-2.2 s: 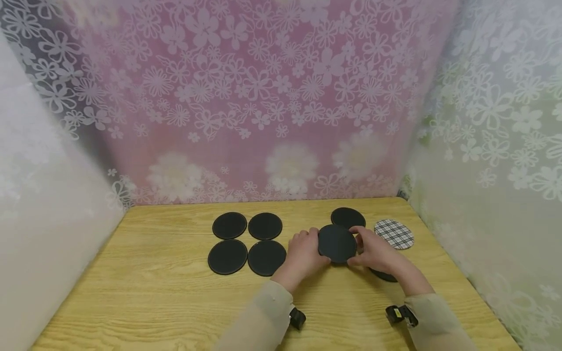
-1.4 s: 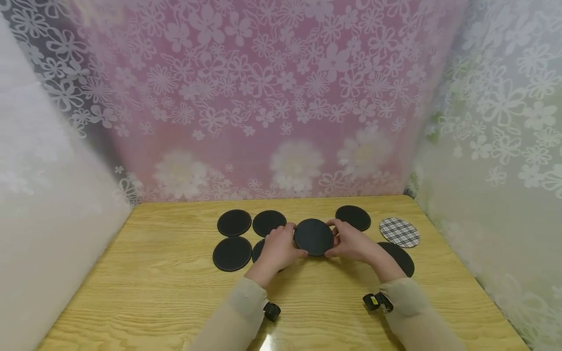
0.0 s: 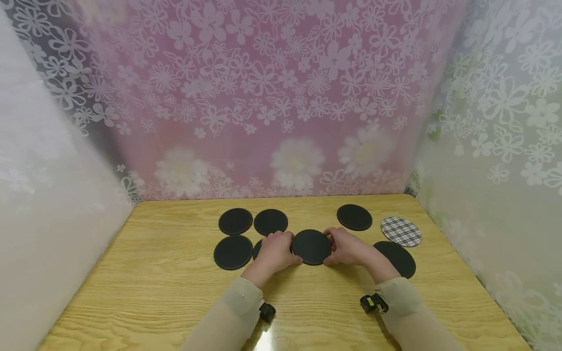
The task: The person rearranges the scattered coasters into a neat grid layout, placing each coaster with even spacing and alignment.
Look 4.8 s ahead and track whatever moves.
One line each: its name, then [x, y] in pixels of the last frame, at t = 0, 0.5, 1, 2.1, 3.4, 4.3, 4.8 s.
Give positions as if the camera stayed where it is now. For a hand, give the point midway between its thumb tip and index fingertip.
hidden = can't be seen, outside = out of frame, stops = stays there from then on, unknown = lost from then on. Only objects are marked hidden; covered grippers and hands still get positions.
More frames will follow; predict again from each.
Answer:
left hand: [304, 251] [304, 252] [304, 253] [304, 253] [308, 237] [321, 212] [326, 209]
right hand: [329, 249] [329, 252] [331, 253] [329, 254] [351, 235] [369, 222] [370, 218]

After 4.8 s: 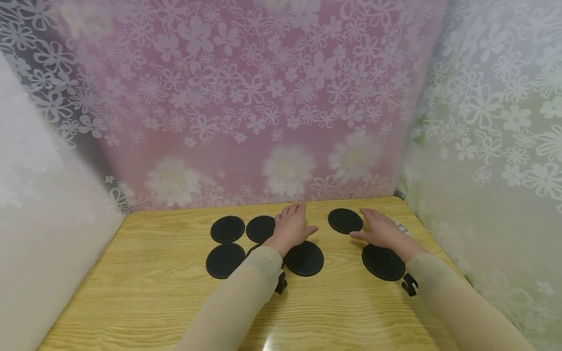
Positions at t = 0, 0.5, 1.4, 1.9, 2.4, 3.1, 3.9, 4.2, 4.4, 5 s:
round black coaster: [345, 221] [345, 221] [339, 224] [334, 227] [333, 224] [319, 220] [306, 223] [303, 226] stops
left hand: [317, 213] [318, 214] [328, 224] [329, 230] [328, 228] [315, 221] [301, 224] [300, 228] [298, 228] [294, 233]
right hand: [360, 221] [359, 221] [354, 227] [351, 231] [350, 228] [336, 224] [323, 227] [320, 226] [320, 227] [315, 229]

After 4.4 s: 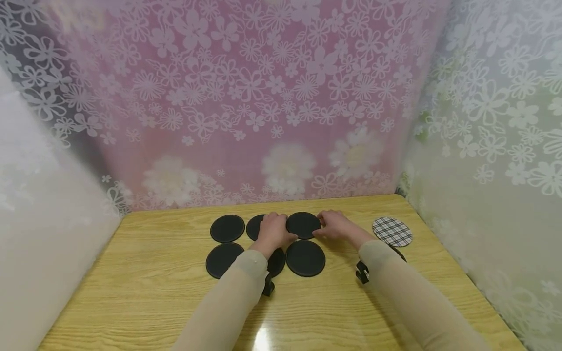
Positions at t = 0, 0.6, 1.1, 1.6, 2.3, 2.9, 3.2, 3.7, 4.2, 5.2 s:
left hand: [299, 227] [295, 232] [294, 229] [293, 228] [294, 227] [307, 230] [317, 232] [332, 237] [347, 244] [374, 259]
right hand: [321, 226] [316, 228] [314, 229] [313, 229] [313, 229] [333, 228] [350, 233] [374, 243] [394, 254] [404, 266]

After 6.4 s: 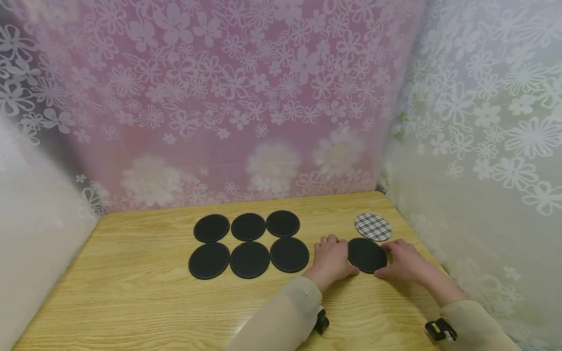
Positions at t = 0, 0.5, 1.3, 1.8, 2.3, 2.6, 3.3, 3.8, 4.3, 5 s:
round black coaster: [367, 255] [366, 256] [362, 252] [342, 245] [331, 241] [329, 242] [328, 247] stops
left hand: [359, 261] [358, 260] [354, 254] [336, 247] [325, 242] [324, 243] [322, 248] stops
right hand: [384, 260] [383, 262] [377, 257] [359, 250] [348, 245] [347, 246] [346, 248] stops

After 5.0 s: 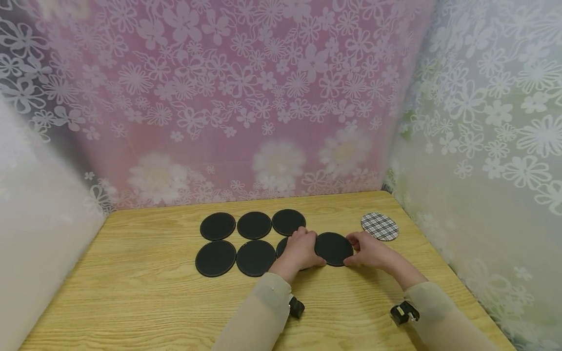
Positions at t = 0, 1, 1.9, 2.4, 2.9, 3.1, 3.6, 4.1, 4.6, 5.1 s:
round plaid coaster: [379, 227] [379, 227] [379, 227] [379, 227] [379, 226] [378, 225] [371, 225] stops
left hand: [328, 250] [328, 246] [344, 228] [350, 224] [350, 224] [353, 225] [354, 224] [356, 231] [359, 231] [359, 227]
right hand: [350, 250] [357, 244] [384, 231] [388, 231] [389, 228] [387, 227] [382, 227] stops

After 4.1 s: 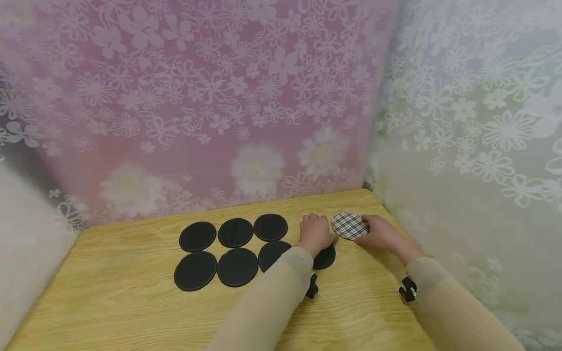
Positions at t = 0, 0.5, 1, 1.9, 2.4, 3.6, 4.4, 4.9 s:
round plaid coaster: [350, 226] [348, 226] [348, 226] [328, 216] [311, 216] [303, 221] stops
left hand: [338, 232] [340, 232] [341, 228] [323, 217] [307, 219] [296, 224] [297, 224] [288, 221]
right hand: [363, 229] [361, 229] [360, 226] [341, 218] [324, 218] [317, 222] [316, 224] [318, 217]

